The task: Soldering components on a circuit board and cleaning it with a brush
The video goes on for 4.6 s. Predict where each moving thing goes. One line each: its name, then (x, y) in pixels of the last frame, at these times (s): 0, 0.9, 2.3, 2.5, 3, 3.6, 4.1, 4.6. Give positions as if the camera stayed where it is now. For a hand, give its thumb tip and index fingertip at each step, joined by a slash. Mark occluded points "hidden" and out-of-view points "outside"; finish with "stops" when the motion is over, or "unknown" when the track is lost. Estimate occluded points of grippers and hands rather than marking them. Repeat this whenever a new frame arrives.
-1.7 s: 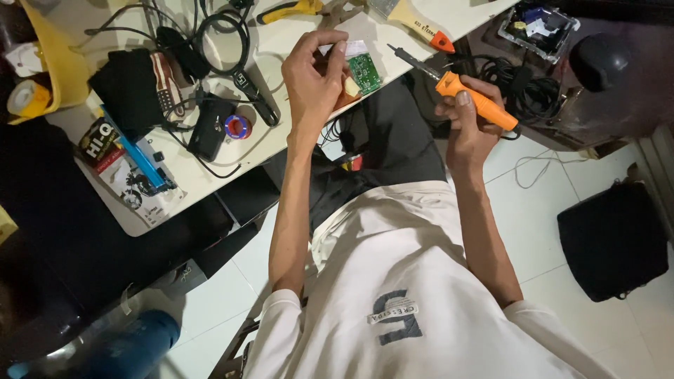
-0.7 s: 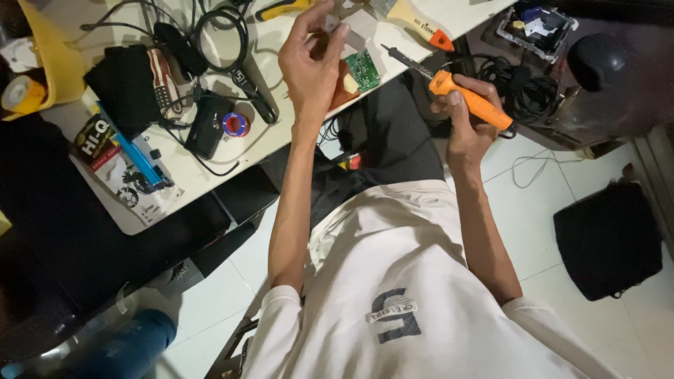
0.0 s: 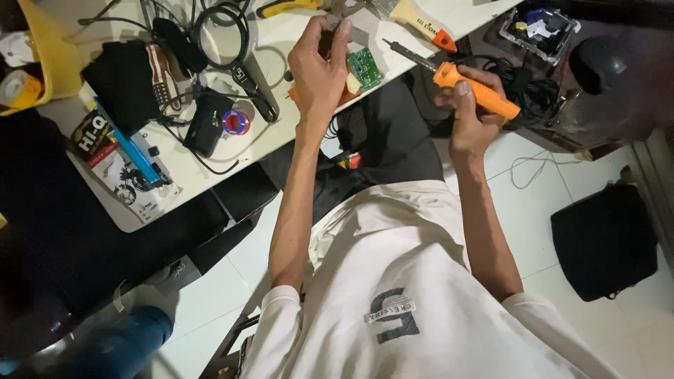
orange soldering iron: (455, 79) (461, 77) (452, 76) (449, 75) (447, 70) stops
left hand: (347, 29)/(347, 29) (339, 27)/(345, 16) (356, 11)/(354, 8) (356, 11)/(355, 2) (356, 11)/(353, 17) (357, 19)/(354, 5) (355, 22)/(350, 2) (355, 17)/(354, 5)
right hand: (464, 80)/(461, 72) (471, 80)/(469, 72) (464, 74)/(462, 72) (460, 73)/(455, 69) (457, 68)/(455, 64) stops

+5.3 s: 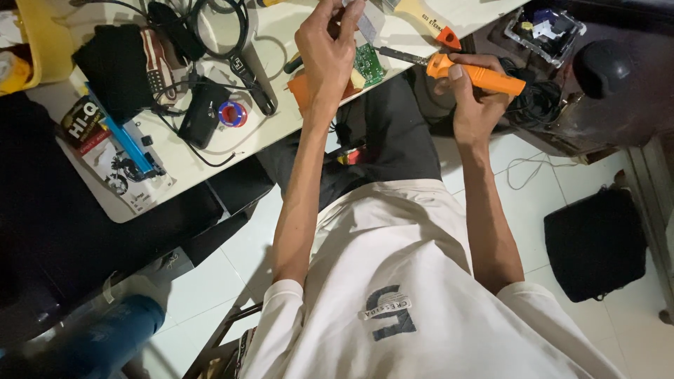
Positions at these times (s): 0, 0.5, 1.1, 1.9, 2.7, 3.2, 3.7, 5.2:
orange soldering iron: (449, 67) (450, 66) (448, 69) (447, 67) (448, 66) (450, 59) (456, 46) (460, 32)
right hand: (456, 65)/(454, 63) (458, 64)/(459, 61) (454, 67)/(454, 62) (455, 65)/(455, 60) (456, 62)/(454, 60) (460, 52)/(450, 64) (464, 38)/(457, 48) (471, 19)/(471, 55)

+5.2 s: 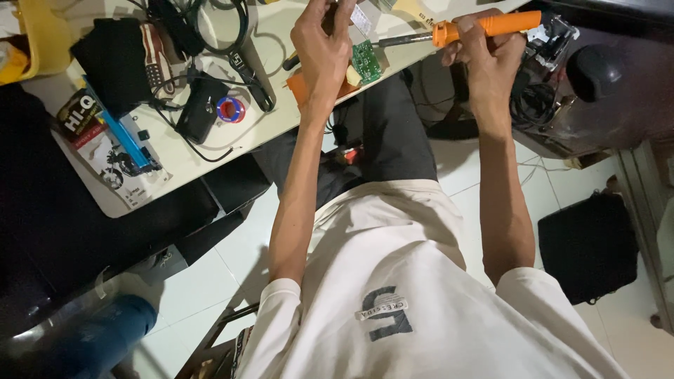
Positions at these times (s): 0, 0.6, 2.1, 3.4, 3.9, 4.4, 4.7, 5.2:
orange soldering iron: (455, 32) (454, 33) (450, 39) (404, 18) (418, 22) (432, 26) (441, 28) (418, 43)
left hand: (349, 4)/outside (349, 5)/outside (347, 3)/(350, 11) (344, 11)/(347, 2) (341, 5)/(347, 9) (345, 8)/(346, 14) (350, 7)/outside (346, 6)/(349, 8)
right hand: (466, 19)/(465, 54) (465, 23)/(460, 32) (457, 34)/(453, 37) (407, 7)/(432, 5) unknown

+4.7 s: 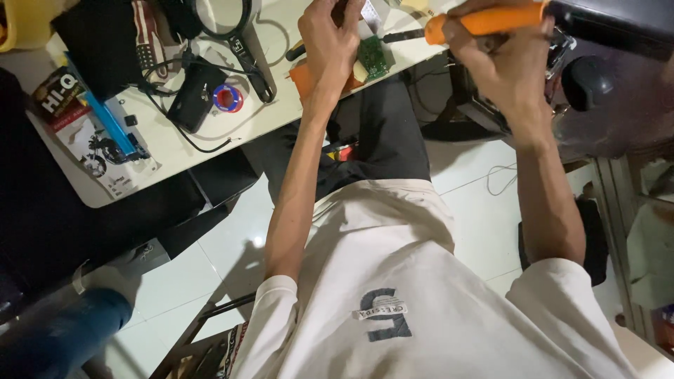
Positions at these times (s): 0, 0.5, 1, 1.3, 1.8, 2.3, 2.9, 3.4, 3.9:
orange soldering iron: (453, 27) (432, 40) (446, 47) (449, 45) (453, 56) (447, 63) (446, 66) (442, 75) (441, 78)
left hand: outside outside outside/(360, 4) (361, 4)/outside (357, 4)/outside (356, 2)/outside (356, 1)/(357, 6) outside/(351, 16) outside/(356, 9)
right hand: (453, 28)/(456, 19) (422, 37)/(431, 33) (445, 40)/(450, 34) (452, 41)/(456, 33) (447, 50)/(459, 44) (449, 56)/(455, 50) (448, 63)/(453, 55) (441, 72)/(448, 67) (442, 75)/(448, 69)

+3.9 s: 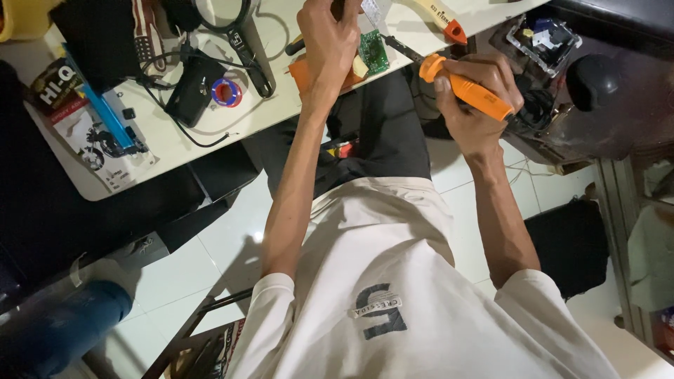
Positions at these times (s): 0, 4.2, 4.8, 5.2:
orange soldering iron: (442, 75) hidden (468, 21) (500, 39)
thin white strip: (372, 12) (346, 10) (350, 5) (348, 4)
left hand: outside/(358, 2) outside/(335, 19) outside outside

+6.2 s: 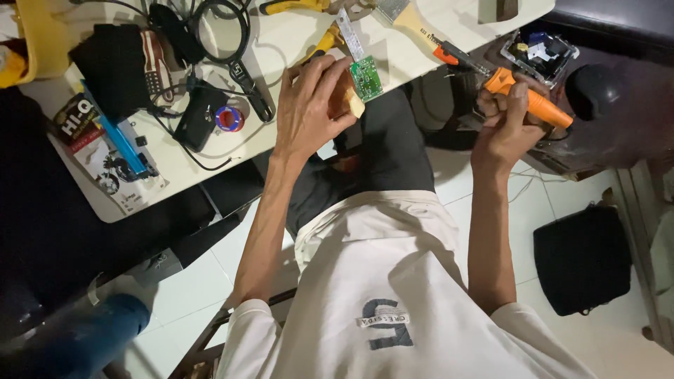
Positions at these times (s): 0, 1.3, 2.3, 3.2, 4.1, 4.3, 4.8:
orange soldering iron: (505, 85) (500, 78) (542, 82) (485, 100) (445, 102) stops
green circuit board taped to an orange holder: (360, 83) hidden (347, 6) (362, 88) (360, 95) stops
right hand: (521, 88)/(520, 85) (514, 80)/(513, 78) (554, 88)/(561, 87) (500, 101)/(501, 92) (446, 100)/(454, 90) stops

